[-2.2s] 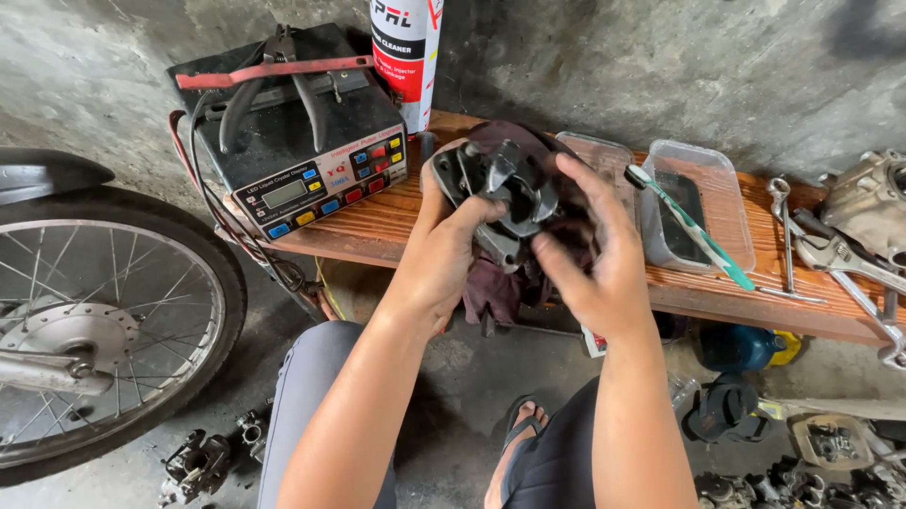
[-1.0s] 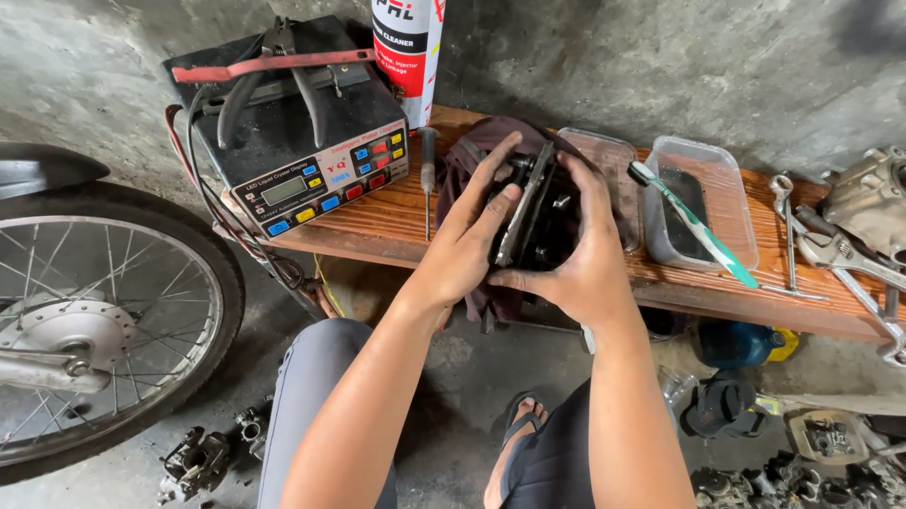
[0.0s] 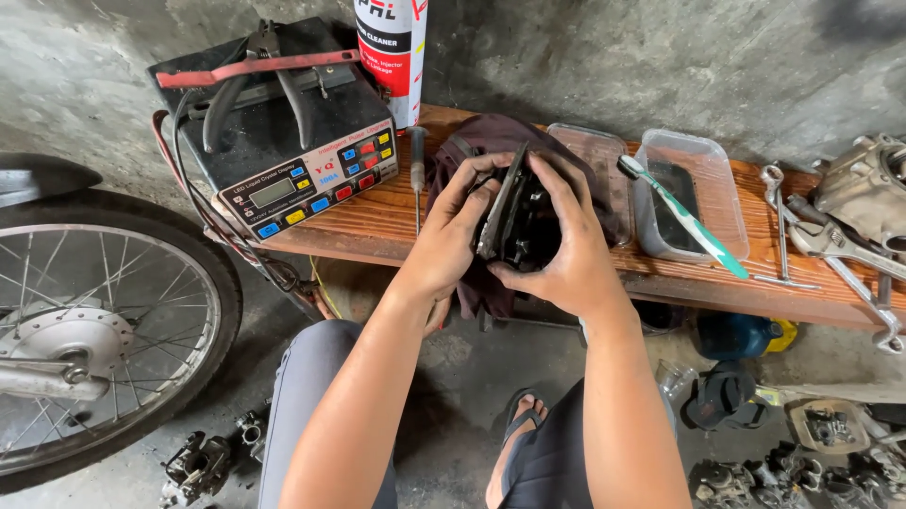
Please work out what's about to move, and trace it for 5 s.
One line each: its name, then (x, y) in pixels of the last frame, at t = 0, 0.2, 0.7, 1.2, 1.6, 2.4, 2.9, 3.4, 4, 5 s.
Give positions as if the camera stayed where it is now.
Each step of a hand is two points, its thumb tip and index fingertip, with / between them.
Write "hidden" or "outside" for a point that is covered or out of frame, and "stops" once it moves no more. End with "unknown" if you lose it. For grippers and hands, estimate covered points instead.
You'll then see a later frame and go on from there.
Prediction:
black metal brake caliper: (518, 209) (518, 210) (522, 210) (517, 209) (511, 206) (466, 180) (479, 191) (481, 198) (484, 198) (468, 182)
dark maroon rag: (488, 233) (488, 233) (488, 233) (488, 233) (488, 233) (522, 211) (511, 219) (509, 224) (509, 227) (517, 217)
left hand: (489, 192)/(513, 160) (488, 193)/(510, 160) (492, 190)/(512, 162) (488, 185)/(511, 166) (505, 209)/(495, 166) (480, 216)/(450, 122) (495, 228)/(487, 142) (496, 235)/(490, 148) (498, 230)/(494, 147) (484, 218)/(466, 131)
right hand: (496, 269)/(530, 159) (503, 263)/(533, 163) (497, 275)/(545, 155) (500, 260)/(531, 183) (485, 264)/(545, 150) (593, 193)/(601, 190) (513, 181)/(515, 174) (510, 170)/(513, 159) (519, 163)/(518, 159) (553, 180)/(562, 125)

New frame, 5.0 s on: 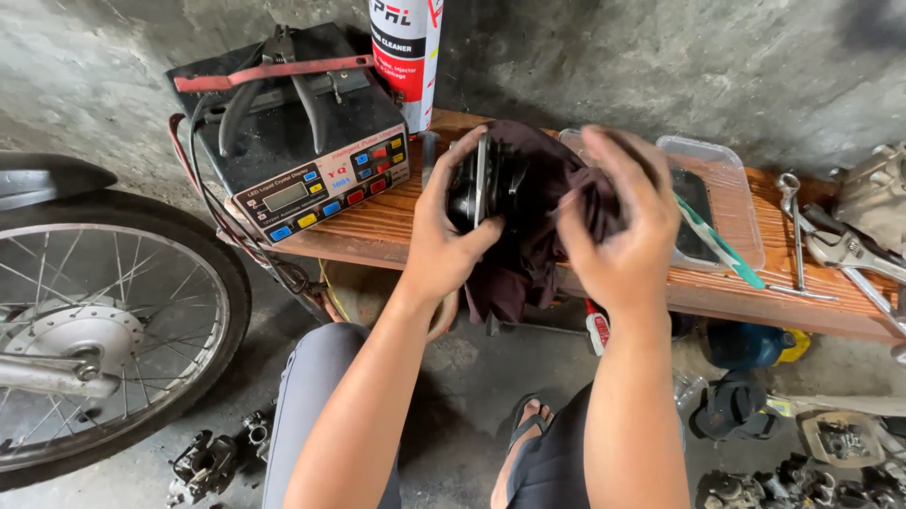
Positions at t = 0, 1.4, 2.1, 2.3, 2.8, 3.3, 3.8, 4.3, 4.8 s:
black metal brake caliper: (484, 184) (518, 212) (535, 187) (536, 188) (544, 192) (532, 197) (523, 204) (523, 208) (516, 214)
dark maroon rag: (535, 219) (507, 279) stops
left hand: (500, 220)/(484, 133) (486, 189)/(505, 148) (472, 164)/(530, 166) (467, 158)/(532, 165) (504, 203)/(518, 170) (510, 253)/(514, 187) (513, 246)/(508, 194) (516, 247)/(512, 193) (507, 249)/(510, 207)
right hand: (571, 183)/(582, 128) (494, 298)/(536, 147) (512, 229)/(557, 152) (518, 224)/(550, 165) (541, 218)/(556, 145) (528, 216)/(564, 140) (516, 230)/(547, 144) (490, 245)/(535, 158) (492, 245)/(526, 171)

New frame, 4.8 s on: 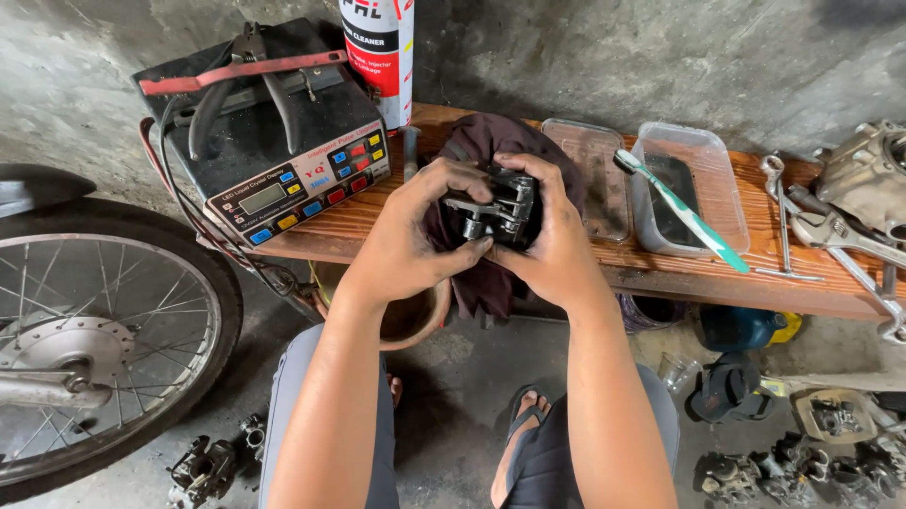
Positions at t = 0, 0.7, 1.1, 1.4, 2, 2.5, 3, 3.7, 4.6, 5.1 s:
black metal brake caliper: (495, 208) (493, 211) (488, 205) (492, 207) (492, 210) (498, 208) (478, 161) (480, 165) (496, 177) (487, 172)
left hand: (487, 244)/(488, 201) (505, 236)/(494, 210) (502, 237)/(481, 202) (492, 212)/(484, 210) (479, 215)/(480, 202) (471, 174)/(476, 139) (469, 183)/(453, 116) (498, 219)/(443, 121) (505, 247)/(466, 135) (439, 215)/(441, 119)
right hand: (473, 240)/(505, 164) (477, 240)/(501, 153) (474, 246)/(493, 156) (470, 241)/(490, 160) (475, 235)/(485, 152) (473, 244)/(498, 167) (513, 216)/(578, 134) (530, 246)/(539, 231) (545, 255)/(529, 244) (520, 241)/(506, 250)

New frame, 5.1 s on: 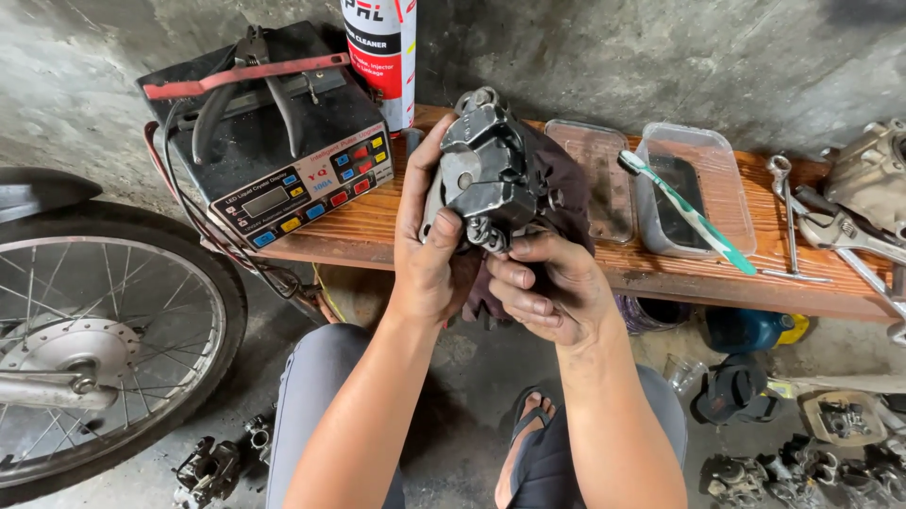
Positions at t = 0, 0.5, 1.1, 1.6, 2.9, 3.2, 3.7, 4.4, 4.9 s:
black metal brake caliper: (486, 173) (479, 171) (484, 165) (502, 179) (541, 220) (528, 216) (511, 201) (467, 175) (479, 188)
left hand: (436, 216)/(439, 119) (424, 210)/(436, 120) (476, 215)/(436, 116) (515, 223)/(453, 144) (569, 306)/(482, 182) (561, 297)/(462, 176) (528, 269)/(440, 161) (422, 216)/(432, 138) (484, 245)/(462, 161)
right hand: (519, 241)/(505, 251) (504, 249)/(507, 267) (533, 246)/(528, 239) (556, 253)/(561, 251) (591, 282)/(571, 255) (593, 309)/(577, 264) (583, 286)/(592, 256) (575, 224)/(569, 190) (546, 213)/(536, 251)

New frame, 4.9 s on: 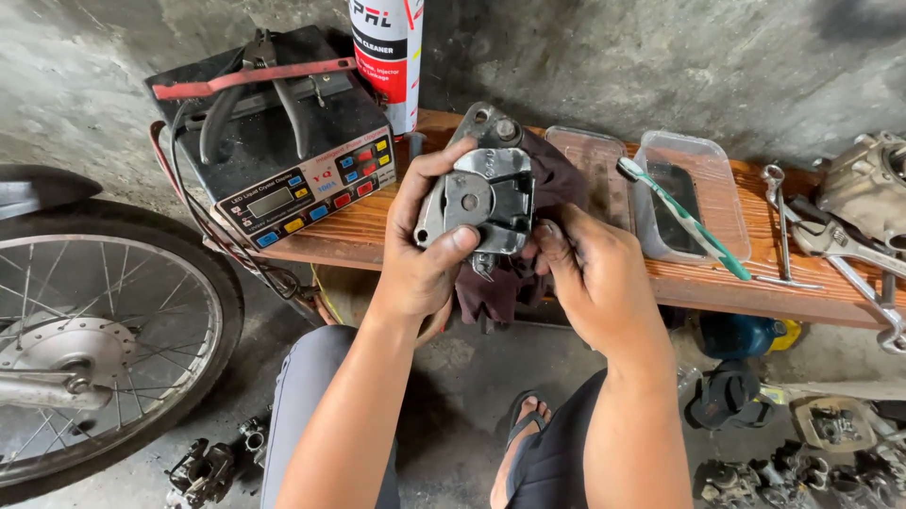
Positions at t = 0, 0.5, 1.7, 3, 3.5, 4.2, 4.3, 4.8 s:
black metal brake caliper: (481, 191) (490, 190) (479, 185) (447, 163) (460, 166) (461, 171) (461, 172) (453, 173)
dark maroon rag: (512, 269) (512, 269) (512, 269) (512, 269) (509, 222) (499, 224) stops
left hand: (486, 246)/(465, 165) (486, 239)/(468, 162) (486, 229)/(457, 147) (424, 157)/(401, 119) (444, 181)/(409, 134) (464, 194)/(418, 137) (458, 195)/(415, 140) (435, 188)/(402, 140)
right hand: (546, 216)/(535, 253) (538, 226)/(538, 266) (529, 238)/(510, 226) (559, 189)/(552, 171) (557, 194)/(565, 186) (494, 212)/(496, 211) (490, 217)/(494, 217) (534, 201)/(536, 197)

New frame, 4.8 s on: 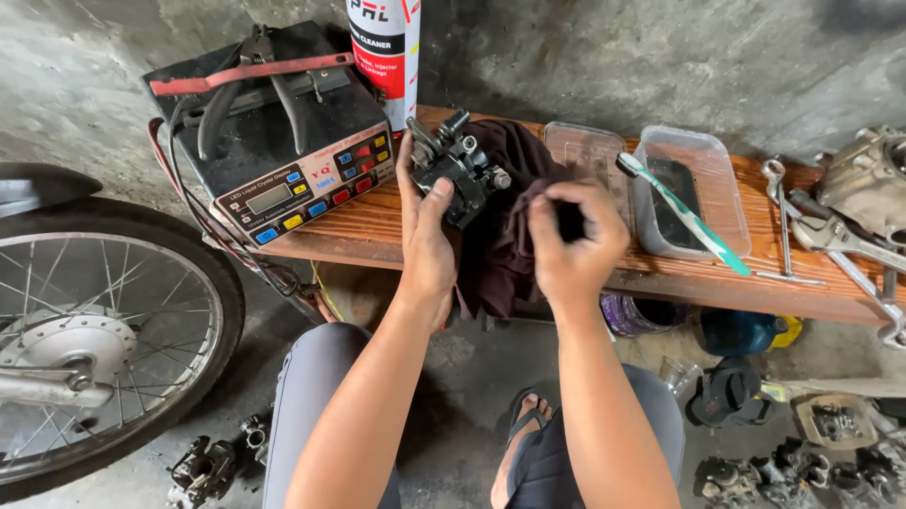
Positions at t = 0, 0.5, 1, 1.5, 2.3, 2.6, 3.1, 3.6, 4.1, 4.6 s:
black metal brake caliper: (457, 168) (469, 170) (464, 173) (473, 171) (502, 203) (477, 181) (467, 175) stops
dark maroon rag: (507, 221) (504, 224) (503, 227) (504, 228) (513, 247) (509, 232) (502, 230) stops
left hand: (440, 184)/(407, 135) (489, 199)/(442, 132) (470, 194)/(426, 136) (485, 199)/(438, 133) (523, 232)/(484, 150) (492, 211)/(447, 133) (481, 208)/(432, 132) (462, 199)/(414, 132) (467, 201)/(419, 130) (472, 206)/(427, 133)
right hand: (539, 197)/(541, 193) (524, 190)/(529, 187) (514, 195)/(521, 177) (522, 197)/(521, 188) (532, 227)/(531, 216) (528, 208)/(514, 198) (511, 207)/(520, 192) (541, 195)/(533, 175) (505, 202)/(515, 192) (510, 205)/(514, 186)

